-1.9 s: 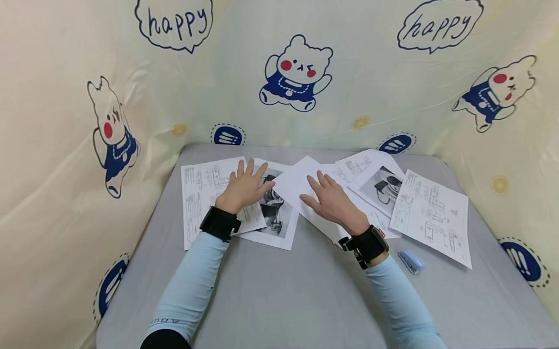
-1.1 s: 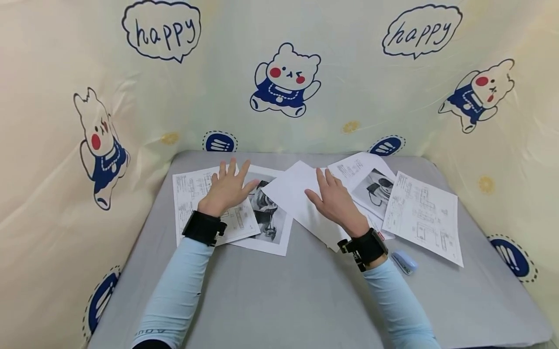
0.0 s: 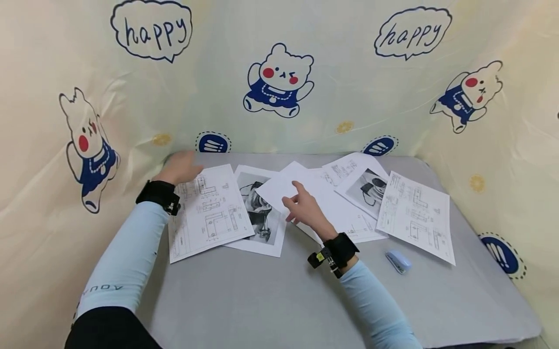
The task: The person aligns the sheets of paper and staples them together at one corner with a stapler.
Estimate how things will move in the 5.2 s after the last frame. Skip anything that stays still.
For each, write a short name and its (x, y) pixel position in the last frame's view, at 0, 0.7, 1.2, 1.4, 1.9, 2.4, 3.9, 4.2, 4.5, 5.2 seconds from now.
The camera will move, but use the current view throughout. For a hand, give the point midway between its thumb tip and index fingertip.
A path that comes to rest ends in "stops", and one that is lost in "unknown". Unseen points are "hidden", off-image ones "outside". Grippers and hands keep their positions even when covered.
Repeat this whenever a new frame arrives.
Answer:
technical drawing sheet: (206, 209) (206, 209) (206, 209) (207, 210) (205, 210) (209, 211) (286, 234) (290, 239) (292, 244) (292, 249)
left hand: (190, 159) (170, 166) (171, 176) (169, 178) (163, 178) (161, 180) (233, 185) (242, 190) (248, 195) (248, 196)
right hand: (278, 190) (257, 203) (253, 207) (252, 207) (242, 210) (239, 215) (326, 257) (328, 265) (328, 270) (328, 272)

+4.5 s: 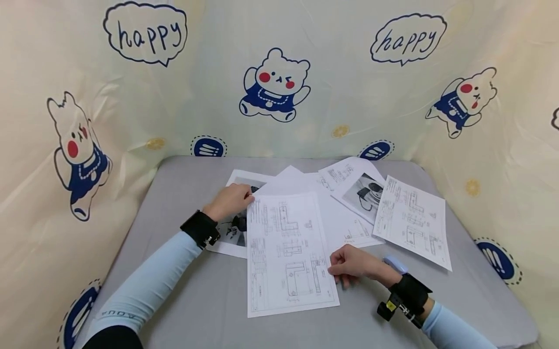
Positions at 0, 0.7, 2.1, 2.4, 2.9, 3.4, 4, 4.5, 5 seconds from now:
still-life picture sheet: (238, 223) (238, 223) (238, 223) (238, 223) (238, 223) (243, 213) (234, 204) (218, 165) (233, 138)
left hand: (243, 200) (243, 201) (200, 213) (201, 224) (201, 235) (198, 240) (187, 231) (155, 190) (146, 158)
right hand: (325, 277) (324, 279) (269, 174) (258, 172) (256, 172) (255, 179) (249, 165) (240, 129) (262, 108)

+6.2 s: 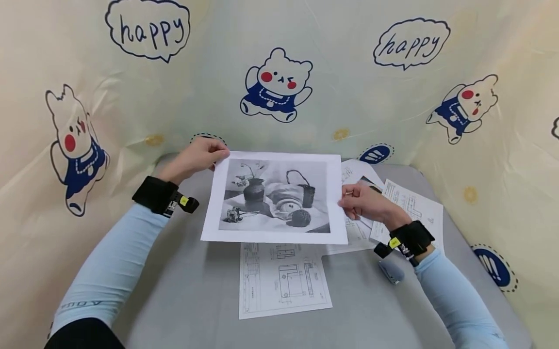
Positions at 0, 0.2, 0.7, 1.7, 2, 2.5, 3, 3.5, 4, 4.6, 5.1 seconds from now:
still-life picture sheet: (275, 196) (276, 205) (275, 225) (281, 239) (281, 245) (279, 248) (283, 258) stops
blank white sheet: (286, 196) (286, 196) (286, 196) (286, 196) (286, 196) (286, 196) (286, 196) (286, 196) (286, 196) (296, 194) (298, 194)
left hand: (220, 154) (231, 154) (259, 156) (301, 197) (302, 201) (300, 204) (297, 188) (256, 158) (238, 183) (239, 195) (240, 195)
right hand: (333, 205) (327, 223) (303, 269) (272, 295) (273, 298) (269, 299) (309, 189) (305, 171) (304, 174) (305, 185) (307, 187)

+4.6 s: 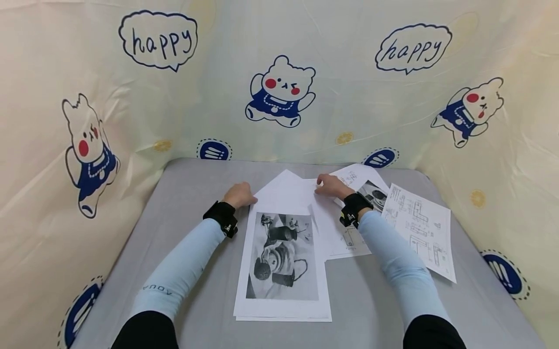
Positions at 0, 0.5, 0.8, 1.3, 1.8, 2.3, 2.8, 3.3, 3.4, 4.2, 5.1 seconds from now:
blank white sheet: (295, 195) (298, 194) (299, 195) (302, 190) (311, 168) (304, 151) (298, 145) (282, 188) (282, 196) (286, 243) (287, 259)
left hand: (243, 198) (244, 198) (243, 199) (243, 183) (243, 158) (234, 132) (225, 115) (221, 133) (222, 139) (242, 185) (251, 204)
right hand: (309, 189) (311, 191) (312, 190) (315, 171) (321, 141) (322, 128) (320, 129) (308, 171) (308, 179) (311, 235) (314, 249)

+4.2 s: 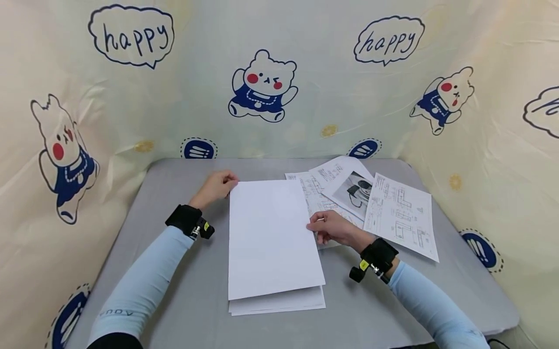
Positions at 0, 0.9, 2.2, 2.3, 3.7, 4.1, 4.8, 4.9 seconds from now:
blank white sheet: (273, 235) (274, 251) (268, 247) stops
left hand: (228, 182) (239, 201) (241, 202) (242, 200) (323, 201) (337, 213) (355, 228) (357, 226)
right hand: (300, 227) (303, 242) (302, 226) (304, 222) (386, 186) (405, 196) (427, 223) (425, 224)

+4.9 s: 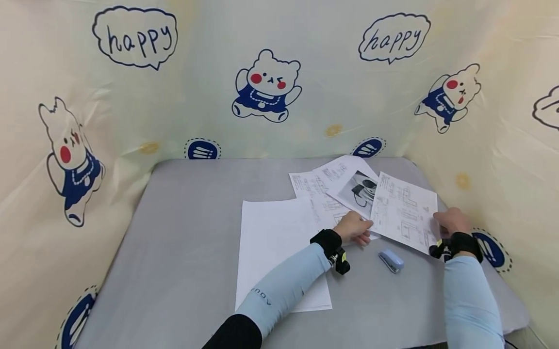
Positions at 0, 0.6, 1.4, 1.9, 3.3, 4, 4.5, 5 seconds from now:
technical drawing sheet: (405, 213) (399, 213) (373, 188) (335, 181) (275, 218) stops
left hand: (363, 226) (360, 227) (328, 209) (285, 211) (230, 263) (228, 269) (227, 269) (246, 232)
right hand: (431, 224) (422, 219) (396, 182) (358, 175) (298, 200) (298, 207) (300, 210) (321, 192)

